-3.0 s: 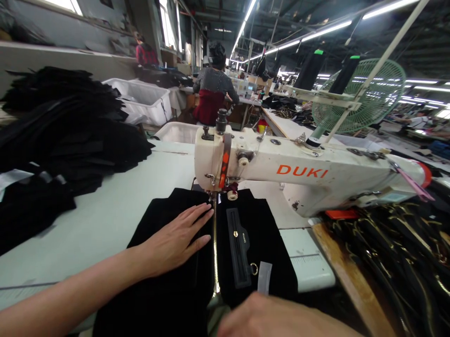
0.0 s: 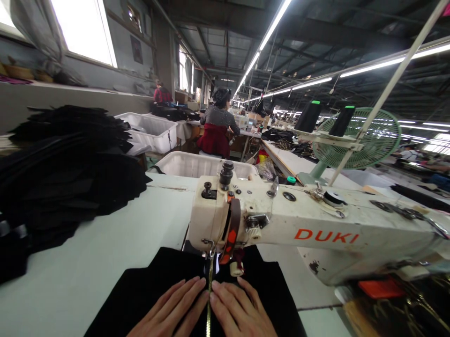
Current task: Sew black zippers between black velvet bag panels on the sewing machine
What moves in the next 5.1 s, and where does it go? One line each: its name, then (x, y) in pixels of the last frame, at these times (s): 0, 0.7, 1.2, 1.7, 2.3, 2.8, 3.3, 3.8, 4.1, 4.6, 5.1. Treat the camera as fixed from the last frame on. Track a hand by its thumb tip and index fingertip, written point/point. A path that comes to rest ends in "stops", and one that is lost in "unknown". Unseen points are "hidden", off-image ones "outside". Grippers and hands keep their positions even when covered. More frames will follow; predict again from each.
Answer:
black velvet panels joined by a gold zipper: (207, 298) (207, 290) (208, 316) outside outside outside outside (199, 308) (199, 288) (198, 261) (196, 254)
left hand: (186, 319)/(212, 294) (187, 317)/(211, 272) (194, 314)/(210, 268) outside outside outside outside unknown
right hand: (218, 317)/(209, 294) (229, 302)/(210, 269) (218, 293)/(210, 266) outside outside outside outside unknown

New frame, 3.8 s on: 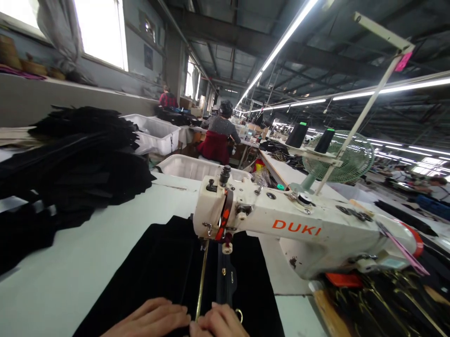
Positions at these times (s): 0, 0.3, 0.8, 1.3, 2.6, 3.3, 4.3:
black velvet panels joined by a gold zipper: (194, 282) (195, 267) (195, 247) (193, 243) (189, 237) stops

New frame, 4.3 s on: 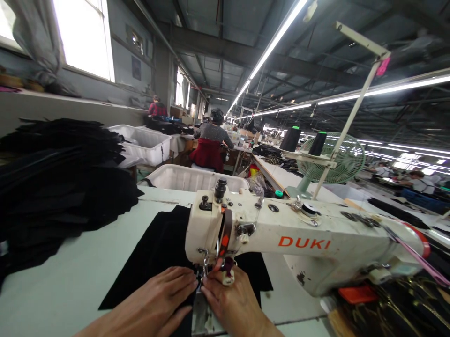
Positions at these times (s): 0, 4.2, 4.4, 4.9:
black velvet panels joined by a gold zipper: (183, 257) outside outside outside
left hand: (187, 308)/(207, 287) outside outside outside
right hand: (206, 286)/(202, 284) outside outside outside

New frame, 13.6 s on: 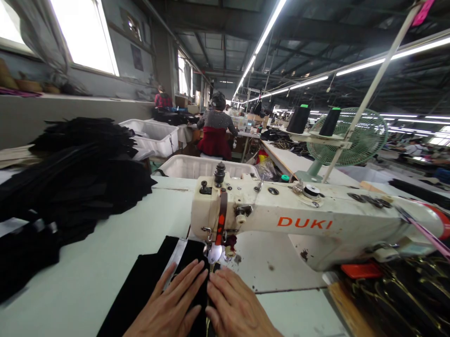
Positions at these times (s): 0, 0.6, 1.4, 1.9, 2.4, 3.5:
black velvet panel with leather pocket and white label: (158, 295) (153, 288) (156, 275) (155, 279) (151, 282) hidden
black zipper with gold teeth: (210, 304) (210, 295) (212, 285) (212, 288) (212, 289) (243, 283)
left hand: (198, 304)/(211, 272) (189, 299)/(207, 270) (190, 284)/(209, 259) (191, 282)/(209, 257) (196, 281)/(213, 258) (171, 315)/outside
right hand: (203, 309)/(205, 285) (206, 298)/(207, 271) (213, 281)/(210, 258) (215, 281)/(211, 257) (215, 278)/(209, 257) (260, 288)/(254, 291)

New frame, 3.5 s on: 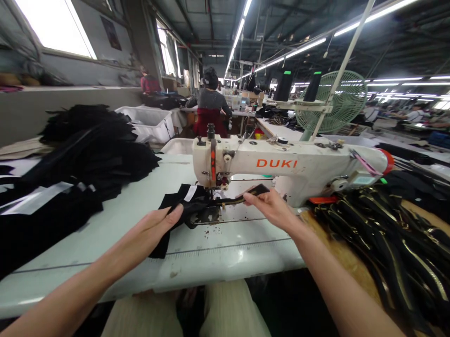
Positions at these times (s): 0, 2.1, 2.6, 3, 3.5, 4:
black zipper with gold teeth: (232, 200) (215, 228) (215, 220) (215, 213) (215, 221) (214, 225)
right hand: (242, 198)/(240, 207) (229, 216)/(211, 209) (225, 214)/(209, 205) (226, 210)/(217, 201) (221, 217)/(217, 205) (222, 204)/(221, 204)

